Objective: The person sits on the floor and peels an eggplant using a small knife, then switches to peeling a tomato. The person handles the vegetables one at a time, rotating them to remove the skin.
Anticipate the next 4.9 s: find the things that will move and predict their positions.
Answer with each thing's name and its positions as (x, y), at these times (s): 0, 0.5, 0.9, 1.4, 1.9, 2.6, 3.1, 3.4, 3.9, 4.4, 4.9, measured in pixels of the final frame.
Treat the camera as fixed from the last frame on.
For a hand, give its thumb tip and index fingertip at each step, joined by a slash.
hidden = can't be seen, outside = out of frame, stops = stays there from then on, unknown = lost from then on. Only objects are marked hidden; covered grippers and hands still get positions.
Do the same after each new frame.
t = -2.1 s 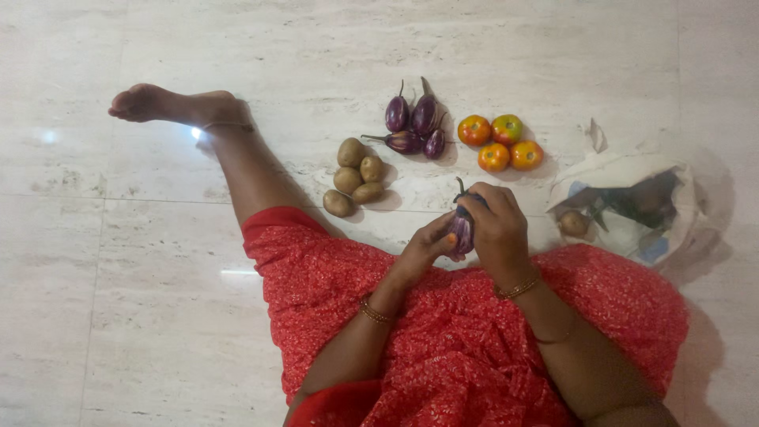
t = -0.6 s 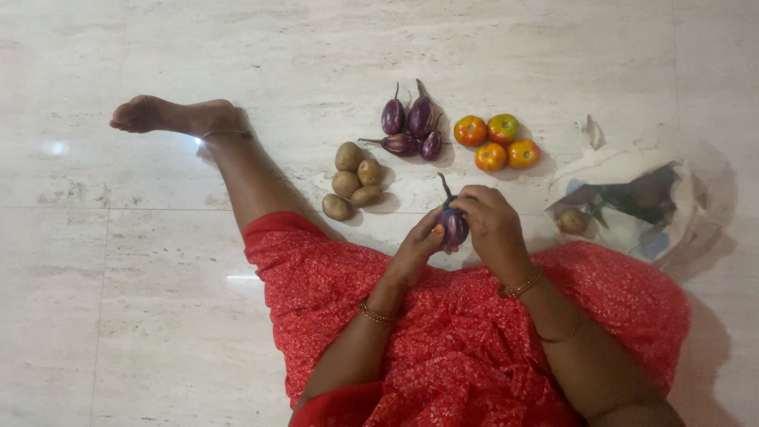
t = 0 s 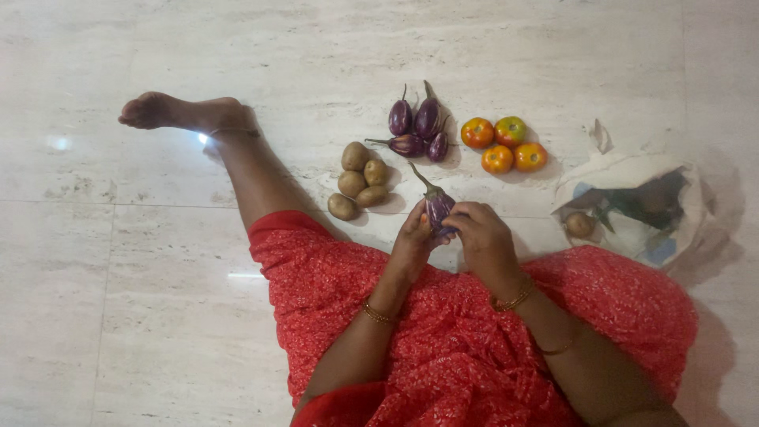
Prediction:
purple striped eggplant with long stem: (440, 210) (466, 239) (459, 227) (441, 207) (440, 209) (453, 223) (449, 219) (436, 211) (453, 222) (438, 206) (426, 204)
small dark blue peeler knife: (449, 228) (464, 198) (459, 209) (441, 226) (435, 240) (453, 206) (452, 201) (447, 226) (452, 212) (433, 229) (432, 230)
left hand: (432, 216)/(438, 197) (464, 251)/(465, 219) (455, 234)/(457, 210) (434, 218)/(434, 194) (426, 216)/(434, 197) (446, 228)/(449, 200) (433, 220)/(442, 192) (420, 215)/(428, 188) (439, 221)/(448, 198) (430, 219)/(432, 191) (408, 210)/(432, 197)
right hand: (456, 228)/(448, 219) (477, 207)/(464, 195) (467, 213)/(463, 203) (451, 242)/(442, 228) (448, 240)/(438, 228) (467, 208)/(459, 197) (466, 216)/(457, 201) (456, 230)/(447, 219) (465, 212)/(456, 202) (446, 235)/(438, 221) (439, 247)/(434, 235)

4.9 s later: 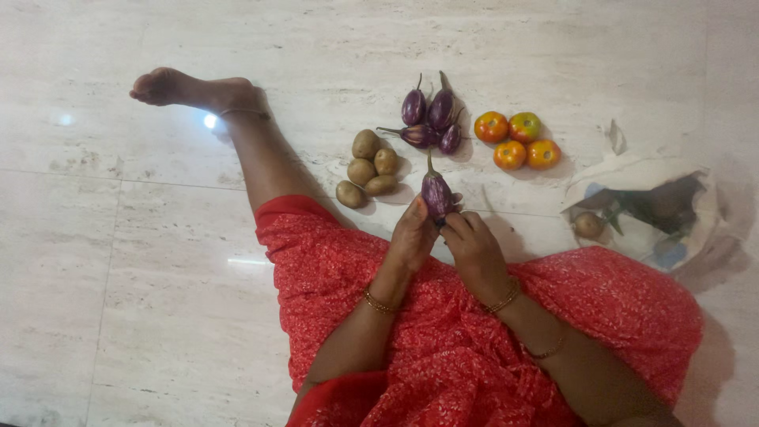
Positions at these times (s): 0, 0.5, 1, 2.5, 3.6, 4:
purple striped eggplant with long stem: (436, 196) (448, 197) (451, 204) (444, 205) (467, 220) (477, 229)
small dark blue peeler knife: (441, 222) (456, 213) (460, 218) hidden (477, 197) (495, 181)
left hand: (418, 201)/(442, 189) (435, 203)/(444, 186) (442, 210)/(448, 190) (427, 205)/(447, 196) (458, 222)/(463, 199) (471, 237)/(477, 210)
right hand: (448, 239)/(443, 227) (452, 224)/(454, 207) (459, 217)/(457, 206) (457, 234)/(450, 224) (486, 201)/(481, 187) (502, 183)/(501, 171)

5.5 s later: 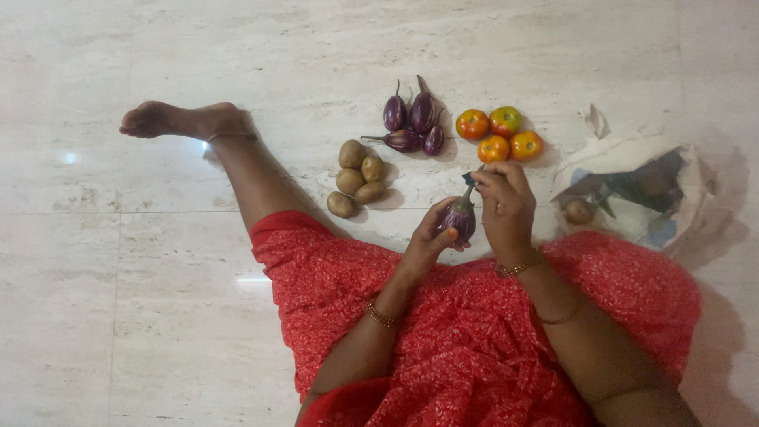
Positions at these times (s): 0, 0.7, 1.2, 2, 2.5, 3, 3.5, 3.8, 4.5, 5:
purple striped eggplant with long stem: (458, 221) (449, 218) (452, 216) (442, 209) (444, 211) (439, 203) (445, 212) (438, 201) (440, 202) (447, 210)
small dark blue peeler knife: (472, 178) (456, 201) (458, 197) (450, 213) (451, 214) (467, 203) (447, 213) (437, 224) (451, 211) (452, 202)
left hand: (457, 230)/(457, 200) (430, 215)/(446, 194) (431, 216)/(451, 196) (425, 210)/(437, 188) (438, 215)/(439, 189) (427, 208)/(431, 185) (439, 214)/(441, 193) (421, 206)/(436, 195) (424, 206)/(440, 191) (436, 214)/(447, 196)
right hand: (480, 184)/(476, 171) (464, 205)/(457, 197) (469, 200)/(461, 192) (456, 213)/(451, 203) (456, 206)/(451, 200) (464, 205)/(458, 197) (457, 210)/(450, 201) (449, 223)/(441, 212) (456, 209)/(451, 200) (461, 208)/(456, 197)

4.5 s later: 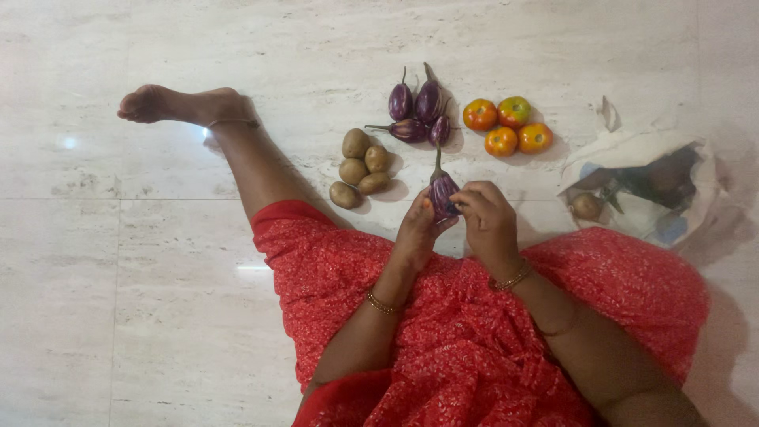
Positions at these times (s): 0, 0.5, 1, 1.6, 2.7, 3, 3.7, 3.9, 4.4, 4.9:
purple striped eggplant with long stem: (444, 196) (450, 204) (440, 196) (459, 211) (460, 217) (468, 225) (463, 222) (463, 220) (464, 219) (454, 219)
small dark blue peeler knife: (454, 205) (456, 196) (445, 212) (464, 193) (460, 200) (465, 190) (474, 182) (474, 179) (473, 177) (458, 200)
left hand: (427, 200)/(443, 184) (439, 208)/(451, 190) (422, 201)/(442, 183) (447, 213)/(455, 190) (450, 218)/(458, 196) (465, 228)/(468, 203) (466, 229)/(463, 200) (467, 229)/(463, 199) (468, 231)/(463, 200) (452, 220)/(451, 198)
right hand: (460, 204)/(455, 194) (464, 202)/(460, 191) (451, 211)/(447, 202) (473, 194)/(467, 186) (471, 199)/(463, 188) (475, 191)/(468, 180) (472, 186)/(472, 175) (473, 188)/(472, 175) (481, 180)/(477, 168) (464, 203)/(462, 193)

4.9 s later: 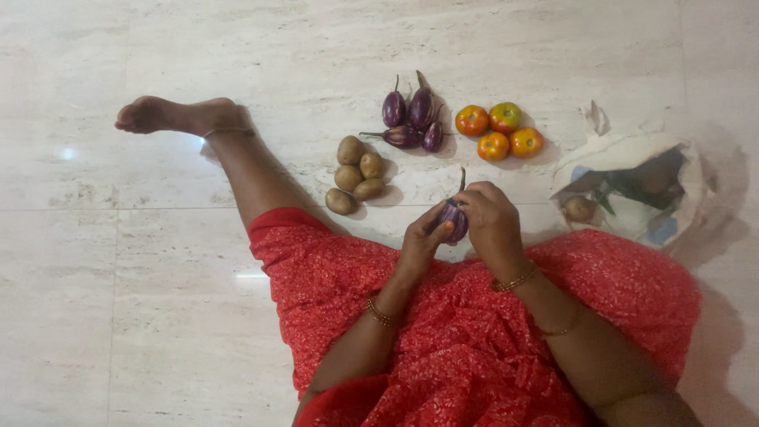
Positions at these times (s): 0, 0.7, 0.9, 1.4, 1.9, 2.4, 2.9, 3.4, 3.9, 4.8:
purple striped eggplant with long stem: (453, 221) (466, 224) (475, 238) (452, 216) (437, 207) (448, 213) (433, 201) (435, 205) (452, 212) (442, 205)
small dark blue peeler knife: (457, 202) (470, 193) (476, 183) (461, 198) (448, 212) (453, 204) (441, 218) (450, 208) (470, 193) (465, 197)
left hand: (451, 222)/(450, 200) (458, 225)/(465, 204) (462, 237)/(480, 218) (438, 215)/(454, 202) (422, 207)/(441, 197) (439, 211)/(447, 195) (416, 202)/(433, 193) (421, 207)/(437, 197) (435, 212)/(453, 197) (426, 210)/(444, 197)
right hand: (463, 204)/(460, 195) (475, 193)/(470, 183) (474, 184)/(471, 177) (459, 201)/(458, 189) (455, 223)/(445, 204) (460, 206)/(455, 194) (447, 220)/(442, 208) (458, 215)/(449, 202) (468, 196)/(462, 186) (466, 202)/(458, 189)

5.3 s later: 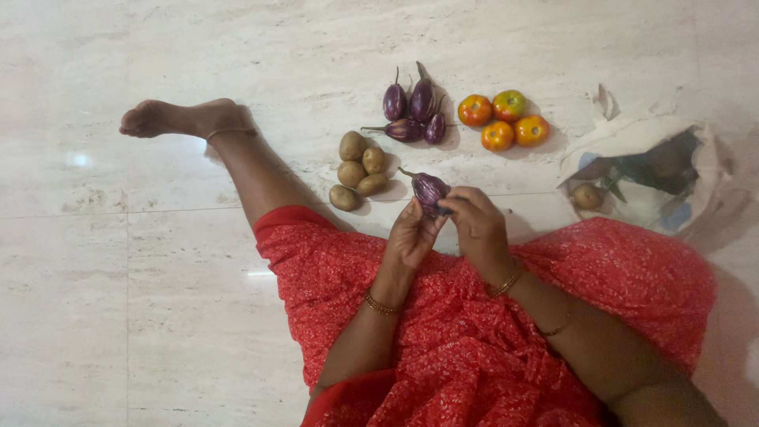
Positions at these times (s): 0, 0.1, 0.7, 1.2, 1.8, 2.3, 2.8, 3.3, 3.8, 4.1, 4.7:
purple striped eggplant with long stem: (431, 193) (442, 197) (436, 197) (439, 200) (448, 210) (449, 207) (434, 194) (448, 203) (449, 206) (447, 204) (453, 203)
small dark blue peeler knife: (445, 210) (465, 190) (450, 206) (448, 210) (453, 199) (461, 189) (436, 217) (459, 197) (460, 196) (455, 202) (471, 189)
left hand: (415, 196)/(432, 188) (423, 208)/(443, 189) (421, 207)/(438, 189) (424, 203)/(440, 186) (439, 209)/(449, 194) (436, 209)/(453, 191) (418, 201)/(433, 186) (434, 208)/(443, 185) (433, 206)/(446, 186) (431, 202)/(439, 185) (436, 206)/(445, 182)
right hand: (447, 209)/(440, 199) (463, 197)/(458, 183) (454, 205)/(447, 195) (456, 209)/(446, 199) (455, 203)/(450, 193) (463, 193)/(457, 181) (447, 223)/(436, 210) (464, 202)/(457, 192) (466, 198)/(458, 187) (459, 202)/(453, 193) (469, 192)/(464, 180)

